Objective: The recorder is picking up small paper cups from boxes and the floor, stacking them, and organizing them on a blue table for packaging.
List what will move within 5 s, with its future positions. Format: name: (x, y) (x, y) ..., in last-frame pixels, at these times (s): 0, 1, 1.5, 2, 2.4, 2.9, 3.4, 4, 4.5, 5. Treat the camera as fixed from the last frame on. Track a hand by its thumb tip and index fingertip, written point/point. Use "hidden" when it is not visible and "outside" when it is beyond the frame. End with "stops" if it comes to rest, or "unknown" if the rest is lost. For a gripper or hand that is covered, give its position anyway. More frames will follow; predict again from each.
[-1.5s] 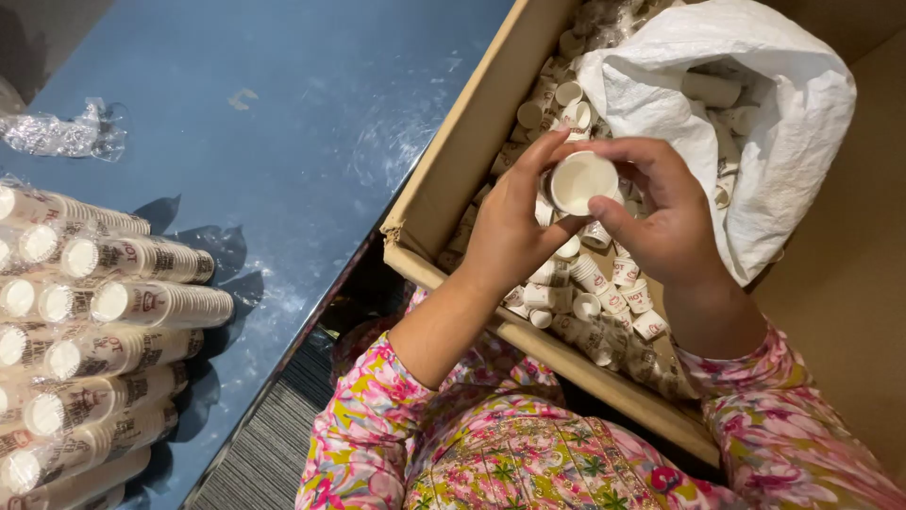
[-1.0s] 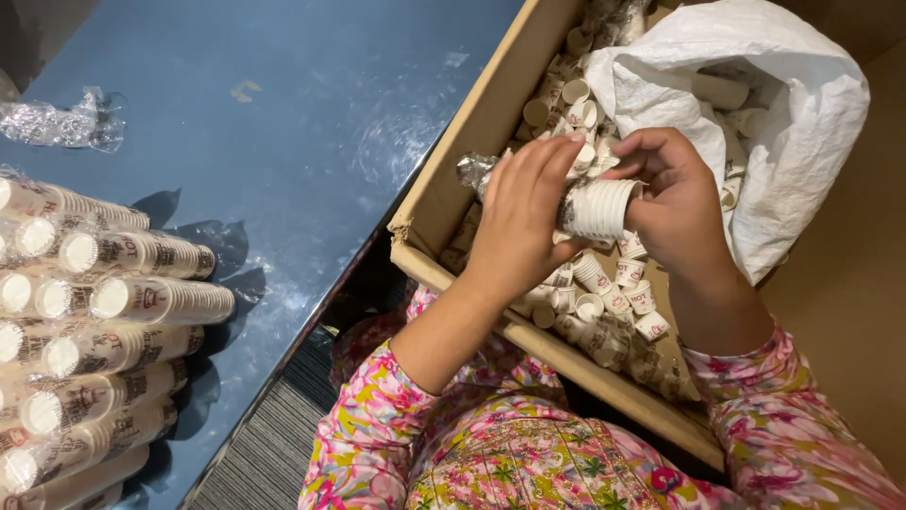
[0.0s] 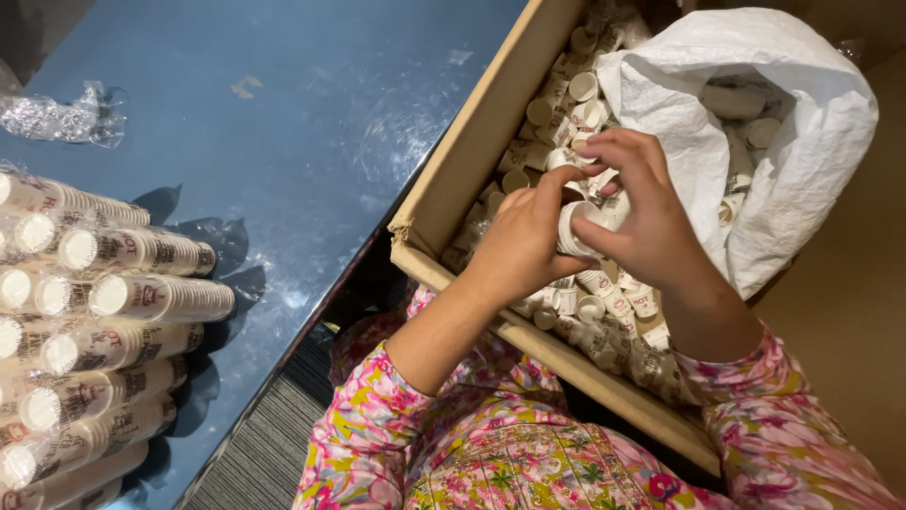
paper cup stack in clear plastic sleeve: (578, 228) (588, 229) (572, 203) (560, 197) (561, 199) (558, 199) (560, 202) (558, 197) (565, 202) (556, 191)
left hand: (595, 268)/(579, 171) (608, 274)/(589, 152) (584, 216)/(573, 170) (573, 208)/(535, 140) (573, 213)/(537, 138) (569, 220)/(539, 135) (572, 221)/(542, 136) (569, 207)/(530, 139) (581, 222)/(550, 150) (572, 210)/(531, 148)
right hand: (584, 217)/(584, 154) (600, 185)/(599, 183) (618, 186)/(606, 173) (599, 200)/(599, 186) (602, 193)/(586, 168) (600, 209)/(599, 199) (598, 206)/(598, 195) (600, 224)/(606, 204) (613, 217)/(621, 211) (613, 219)/(617, 208)

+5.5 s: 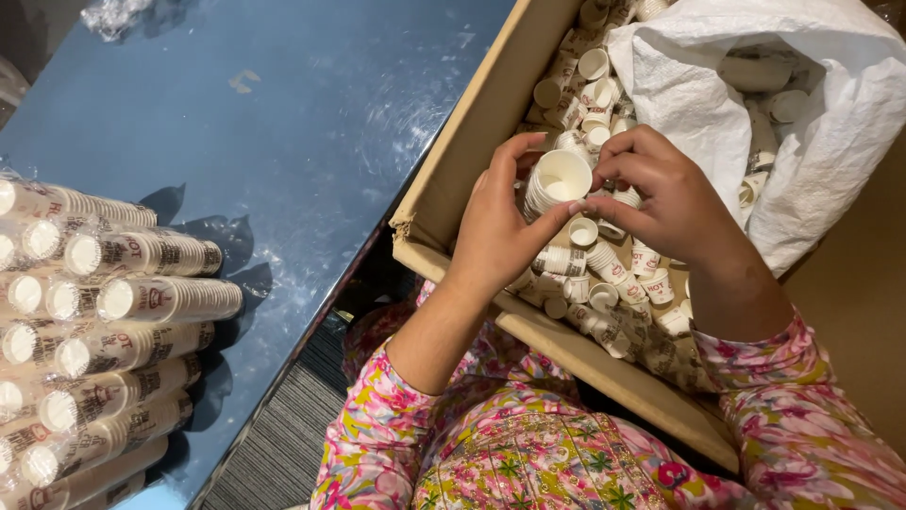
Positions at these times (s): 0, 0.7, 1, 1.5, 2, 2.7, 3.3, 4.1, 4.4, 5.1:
paper cup stack in clear plastic sleeve: (558, 186) (600, 229) (573, 244) (570, 198) (572, 212) (566, 206) (578, 204) (560, 233) (565, 264) (558, 282)
left hand: (581, 208)/(540, 135) (584, 208)/(560, 150) (568, 201)/(565, 168) (564, 205)/(560, 193) (571, 210)/(565, 196) (554, 187)/(536, 160) (585, 227)/(569, 196) (564, 204)/(560, 173) (574, 233)/(579, 196) (554, 330)/(530, 302)
right hand: (586, 209)/(596, 183) (611, 201)/(617, 193) (617, 180)/(630, 175) (600, 196)/(615, 181) (585, 226)/(592, 164) (592, 207)/(587, 193) (611, 185)/(624, 167) (555, 252)/(569, 239) (623, 227)/(655, 191) (605, 169)/(593, 160)

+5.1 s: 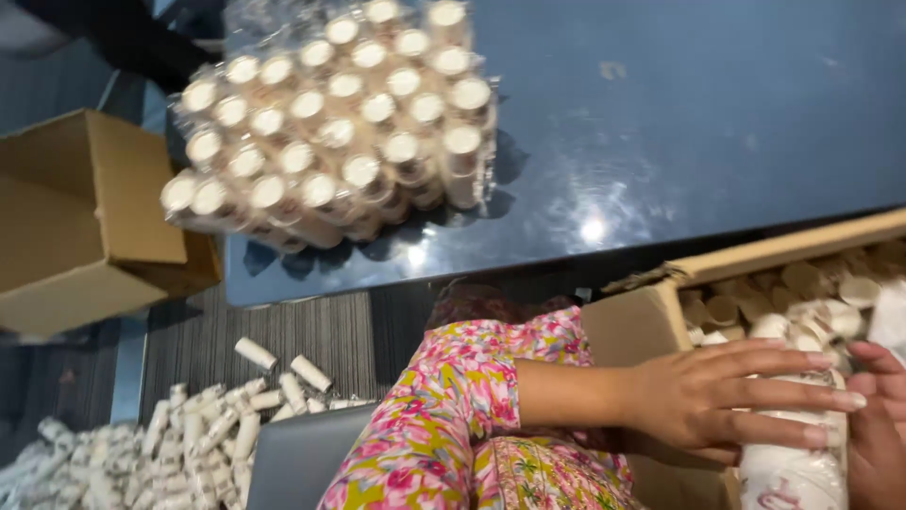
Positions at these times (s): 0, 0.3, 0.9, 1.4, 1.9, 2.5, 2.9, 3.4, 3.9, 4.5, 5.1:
paper cup stack in clear plastic sleeve: (793, 432) (580, 395) (181, 280) (195, 256) (189, 207) (205, 217) (220, 213) (210, 222) hidden hidden hidden
short unwrapped stack of paper cups: hidden hidden hidden hidden hidden hidden hidden hidden hidden (769, 350) (758, 322)
left hand: (758, 461)/(824, 439) (572, 388)/(548, 336) (214, 290)/(138, 296) (218, 263)/(158, 239) (221, 228)/(154, 200) (173, 229)/(174, 200) (176, 218)/(190, 188) (182, 251)/(144, 226) unknown
right hand: (871, 385)/(859, 366) (696, 318)/(689, 296) (676, 329)/(678, 316) (646, 352)/(649, 340) (659, 364)/(659, 345) (664, 371)/(664, 349) (605, 363)/(602, 333) (578, 328)/(583, 307) (705, 354)/(702, 340) (714, 361)/(732, 356) (751, 341)/(765, 325)

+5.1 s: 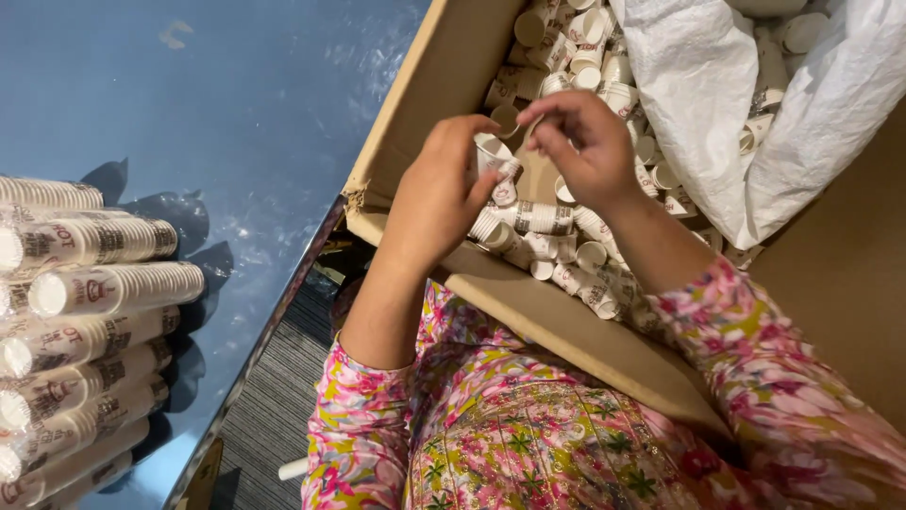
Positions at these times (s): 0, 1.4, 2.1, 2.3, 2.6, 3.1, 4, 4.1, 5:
short unwrapped stack of paper cups: (491, 156) (474, 164) (479, 174) (493, 176) (482, 170) (475, 172) (483, 171) stops
small printed paper cup: hidden (521, 149) (504, 167) (508, 170) hidden hidden hidden hidden hidden
small printed paper cup: hidden hidden hidden (532, 172) (537, 167) (533, 134) hidden hidden hidden
left hand: (499, 183)/(487, 121) (479, 199)/(473, 131) (487, 208)/(504, 123) (496, 205)/(507, 131) (488, 200)/(474, 141) (478, 202)/(468, 138) (483, 207)/(484, 146) stops
right hand: (521, 157)/(514, 136) (524, 160)/(515, 145) (521, 183)/(511, 168) (542, 158)/(522, 148) (539, 186)/(534, 171) (550, 138)/(551, 117) (561, 195)/(561, 193) (564, 199)/(564, 198) (548, 145)/(530, 128)

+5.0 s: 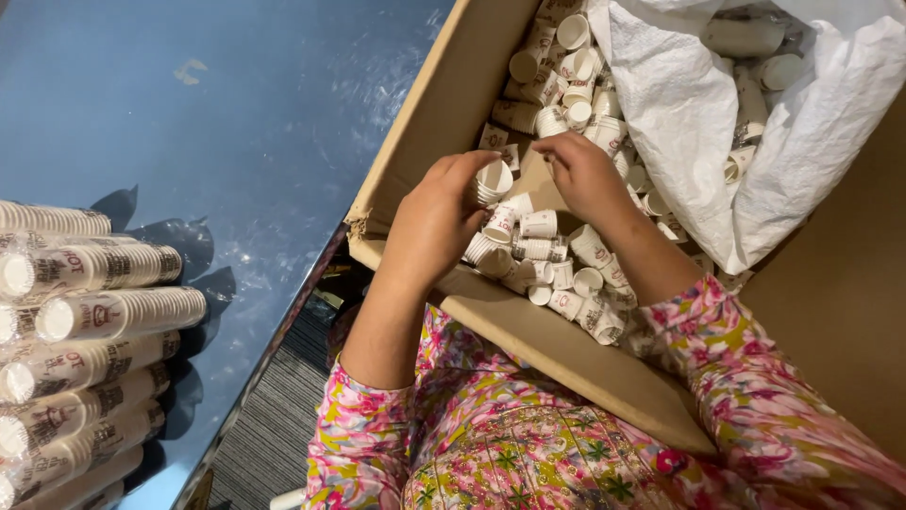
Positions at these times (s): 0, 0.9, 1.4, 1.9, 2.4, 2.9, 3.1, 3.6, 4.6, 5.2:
small printed paper cup: (538, 224) (525, 230) (531, 134) hidden hidden hidden hidden hidden hidden hidden
small printed paper cup: hidden hidden (525, 219) (529, 220) (529, 176) hidden hidden hidden hidden hidden
small printed paper cup: hidden hidden hidden hidden (528, 225) (528, 225) (535, 216) (532, 145) hidden hidden
small printed paper cup: hidden hidden hidden hidden hidden hidden hidden (503, 216) (523, 192) (516, 176)
left hand: (486, 216)/(493, 157) (477, 210)/(480, 146) (486, 217)/(473, 132) (489, 220)/(490, 148) (491, 224)/(484, 144) (490, 224)/(496, 146) (488, 218)/(488, 147) (493, 230)/(465, 124) (484, 222)/(484, 131) (498, 232)/(503, 130)
right hand: (552, 164)/(535, 147) (539, 230)/(531, 203) (557, 157)/(554, 122) (535, 208)/(527, 184) (538, 191)/(532, 165) (536, 178)/(524, 161) (535, 197)/(532, 177) (556, 158)/(550, 147) (531, 202)/(531, 163) (541, 185)/(539, 171)

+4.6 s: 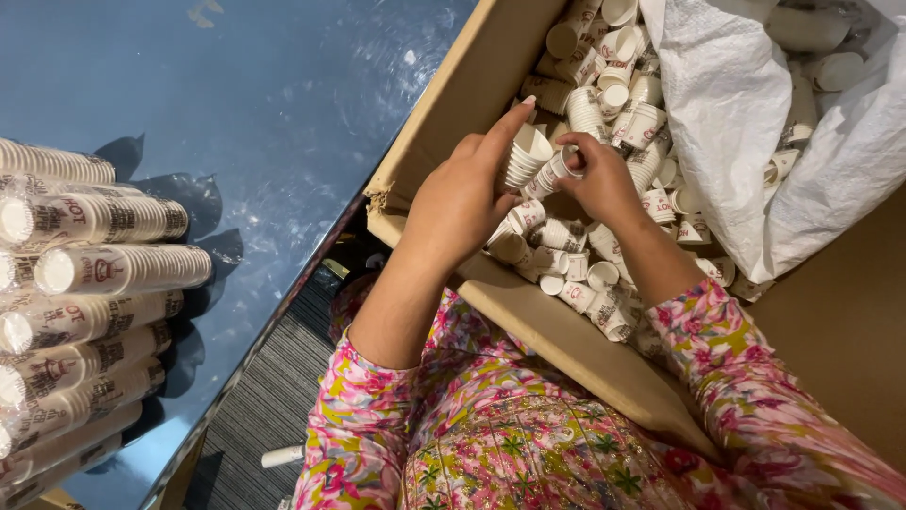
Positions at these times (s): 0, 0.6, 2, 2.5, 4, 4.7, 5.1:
short unwrapped stack of paper cups: (524, 157) (542, 167) (526, 166) (523, 173) (536, 176) (530, 172) (527, 165)
small printed paper cup: (551, 173) (556, 155) hidden hidden hidden hidden hidden
left hand: (513, 202)/(526, 102) (528, 214)/(549, 103) (515, 219)/(512, 128) (513, 215)/(525, 131) (517, 218)/(535, 133) (518, 217)/(528, 129) (517, 212)/(523, 117)
right hand: (557, 185)/(561, 143) (580, 167)/(581, 151) (571, 169)/(561, 151) (515, 232)/(510, 218) (513, 228)/(510, 222) (549, 193)/(545, 186) (606, 144)/(606, 136)

